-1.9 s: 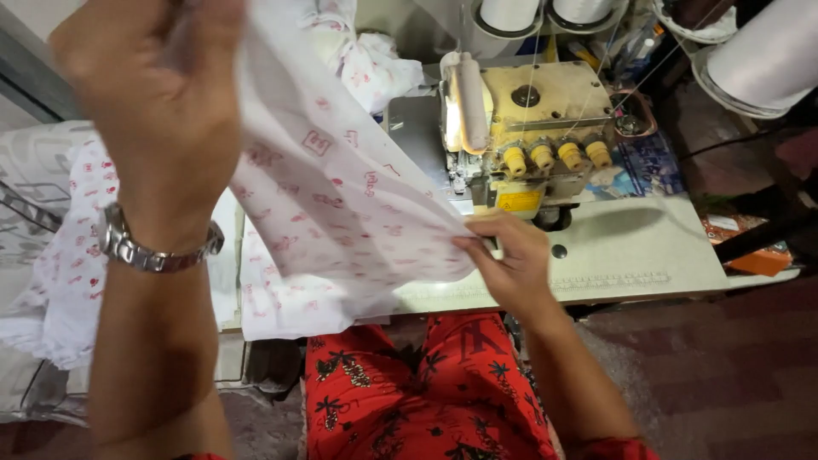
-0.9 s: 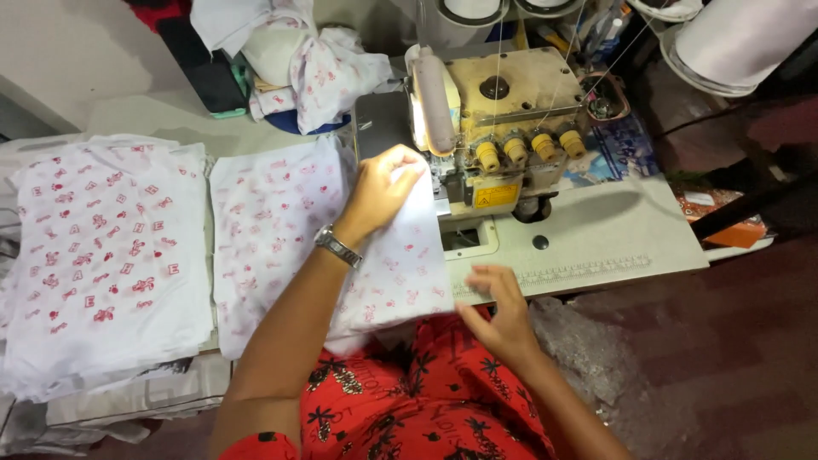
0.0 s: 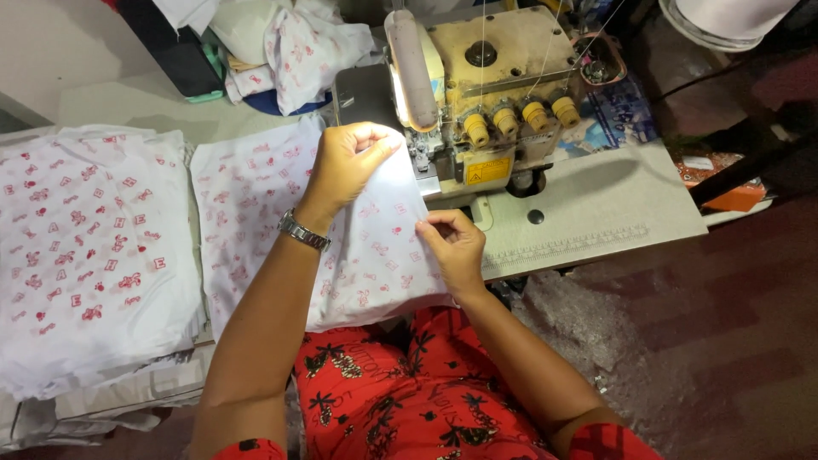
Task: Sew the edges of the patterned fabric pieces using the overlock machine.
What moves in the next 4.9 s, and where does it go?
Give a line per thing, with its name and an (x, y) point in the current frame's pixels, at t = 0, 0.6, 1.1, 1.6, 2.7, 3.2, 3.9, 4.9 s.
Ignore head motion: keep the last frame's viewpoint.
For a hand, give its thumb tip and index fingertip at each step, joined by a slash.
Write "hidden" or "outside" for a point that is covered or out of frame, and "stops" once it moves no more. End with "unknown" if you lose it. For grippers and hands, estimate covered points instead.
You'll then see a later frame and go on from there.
white fabric piece with red print: (380, 243) (392, 249) (396, 246) (400, 253) (416, 254) (420, 246) (408, 238) (390, 251)
left hand: (396, 142)/(399, 143) (415, 151)/(419, 148) (409, 149)/(413, 150) (421, 160)/(423, 161) (426, 193)/(416, 181) (421, 198)/(408, 168) (411, 251)/(412, 235) (400, 330)/(407, 322)
right hand: (417, 225)/(428, 219) (434, 228)/(447, 222) (435, 232)/(452, 222) (432, 235)/(452, 209) (440, 237)/(452, 226) (445, 220)/(458, 211) (437, 312)/(427, 308) (440, 329)/(429, 311)

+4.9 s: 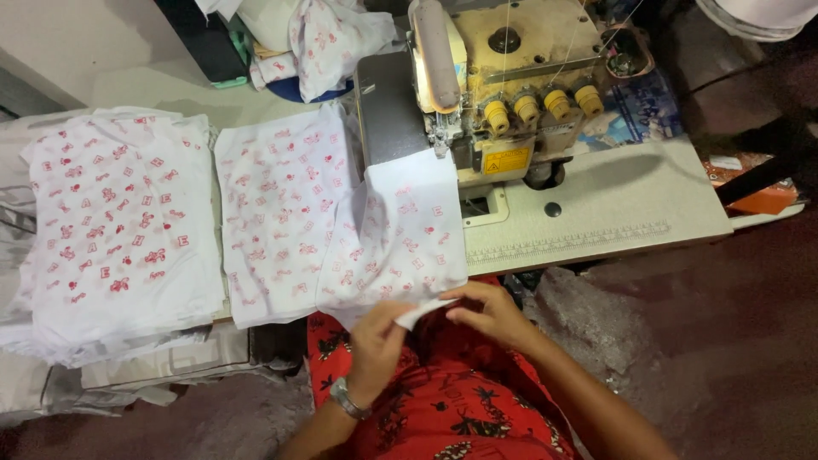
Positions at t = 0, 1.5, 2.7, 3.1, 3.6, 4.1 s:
white fabric piece with red print: (403, 236) (409, 232) (389, 235) (387, 237) (368, 240) (365, 248)
left hand: (409, 314)/(416, 306) (382, 203)/(382, 205) (381, 230)/(373, 231) (374, 238)/(364, 233) (328, 220)/(324, 218) (343, 240)/(340, 227)
right hand: (449, 316)/(439, 298) (456, 277)/(457, 279) (371, 242)/(381, 229) (362, 243)/(371, 233) (345, 272)/(350, 273) (342, 232)/(351, 232)

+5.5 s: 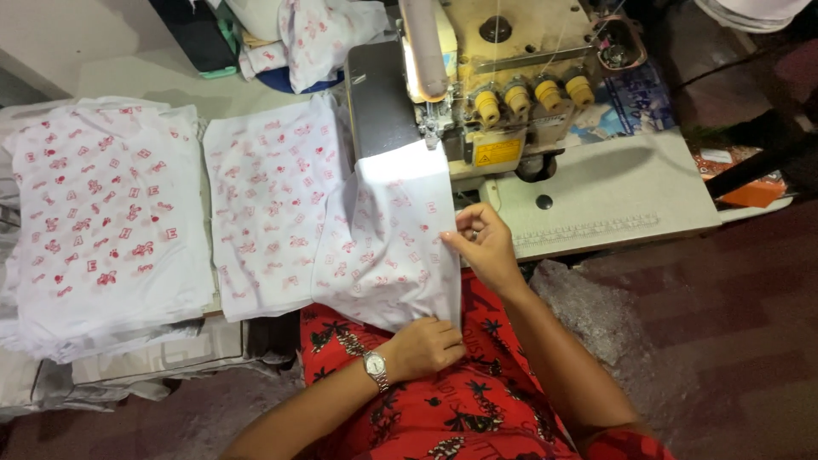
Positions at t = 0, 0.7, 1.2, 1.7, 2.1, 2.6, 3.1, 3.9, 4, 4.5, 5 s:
white fabric piece with red print: (396, 240) (396, 242) (397, 242) (397, 246) (405, 227) (409, 212) (410, 207) stops
left hand: (461, 342)/(457, 349) (466, 355)/(456, 357) (463, 358)/(453, 358) (418, 363)/(419, 360) (375, 257)/(374, 263) (381, 165)/(377, 167) (399, 172)/(398, 175) (402, 170)/(402, 171) stops
right hand: (443, 237)/(457, 222) (449, 260)/(451, 252) (456, 269)/(460, 262) (466, 267)/(453, 266) (452, 266)/(451, 264) (448, 269)/(447, 272) (442, 276)/(451, 266) (453, 273)/(453, 270) stops

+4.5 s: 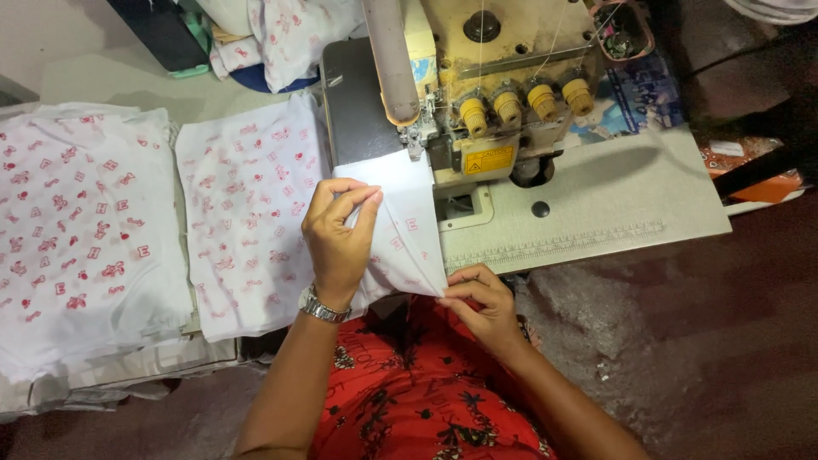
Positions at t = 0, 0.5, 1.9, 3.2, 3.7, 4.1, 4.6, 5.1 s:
white fabric piece with red print: (396, 230) (395, 230) (385, 193) (368, 151) (364, 138) (359, 133) (352, 129) (339, 156)
left hand: (378, 191)/(377, 189) (377, 189)/(376, 188) (367, 148)/(363, 151) (360, 134)/(345, 117) (353, 121)/(335, 107) (346, 111)/(325, 90) (328, 98)/(315, 97) (308, 133)/(283, 117)
right hand: (441, 298)/(441, 292) (439, 303)/(440, 296) (428, 252)/(432, 248) (423, 185)/(420, 181) (425, 179)/(418, 163) (438, 221)/(435, 203) (437, 261)/(432, 249) (418, 255)/(412, 240)

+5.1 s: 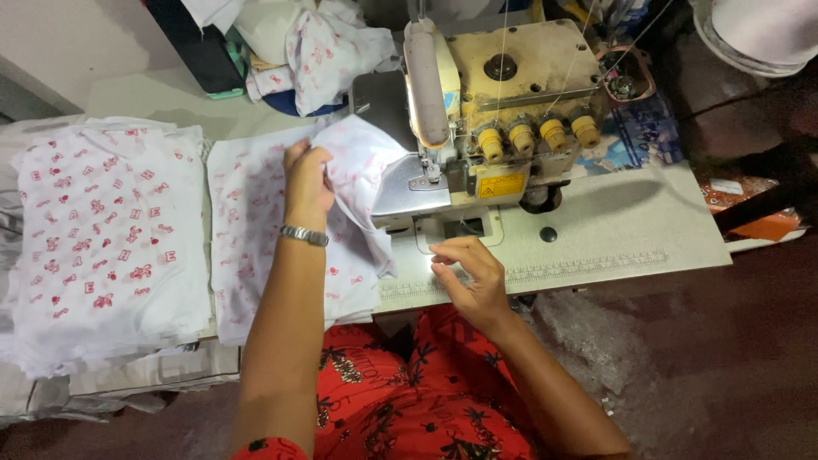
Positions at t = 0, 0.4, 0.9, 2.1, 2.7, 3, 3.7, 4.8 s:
white fabric piece with red print: (360, 172) (363, 229) (420, 245) (353, 294) (348, 319) (366, 280) (386, 266) (393, 264)
left hand: (334, 150)/(311, 135) (325, 214)/(335, 203) (382, 257)/(376, 241) (313, 241)/(337, 221) (221, 279)/(222, 282) (271, 203)/(281, 186) (428, 192)/(431, 186) (428, 189)/(431, 183)
right hand: (435, 263)/(430, 249) (409, 254)/(410, 209) (468, 202)/(464, 206) (399, 283)/(416, 224) (476, 256)/(480, 254) (450, 199)/(443, 196) (431, 208)/(449, 186) (431, 219)/(443, 213)

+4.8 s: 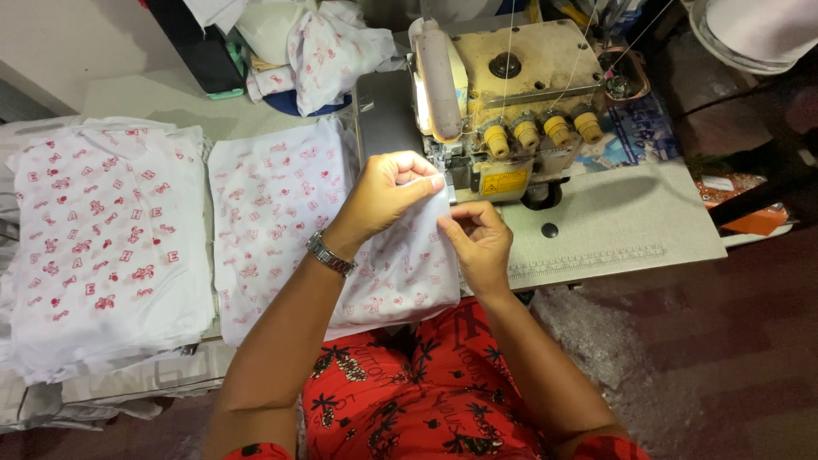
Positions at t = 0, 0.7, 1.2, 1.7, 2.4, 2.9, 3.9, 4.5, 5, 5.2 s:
left hand: (437, 188)/(440, 182) (436, 173)/(438, 173) (430, 180)/(435, 181) (431, 175)/(434, 178) (431, 184)/(421, 185) (454, 222)/(436, 192) (458, 206)/(450, 176) (417, 262)/(419, 245) (443, 374)/(439, 351) (431, 347)/(435, 345)
right hand: (439, 217)/(451, 211) (444, 223)/(459, 210) (446, 246)/(464, 232) (439, 242)/(450, 238) (452, 248)/(458, 243) (456, 252)/(461, 246) (461, 235)/(467, 231) (438, 315)/(430, 309) (444, 323)/(427, 321) (446, 320)/(428, 319)

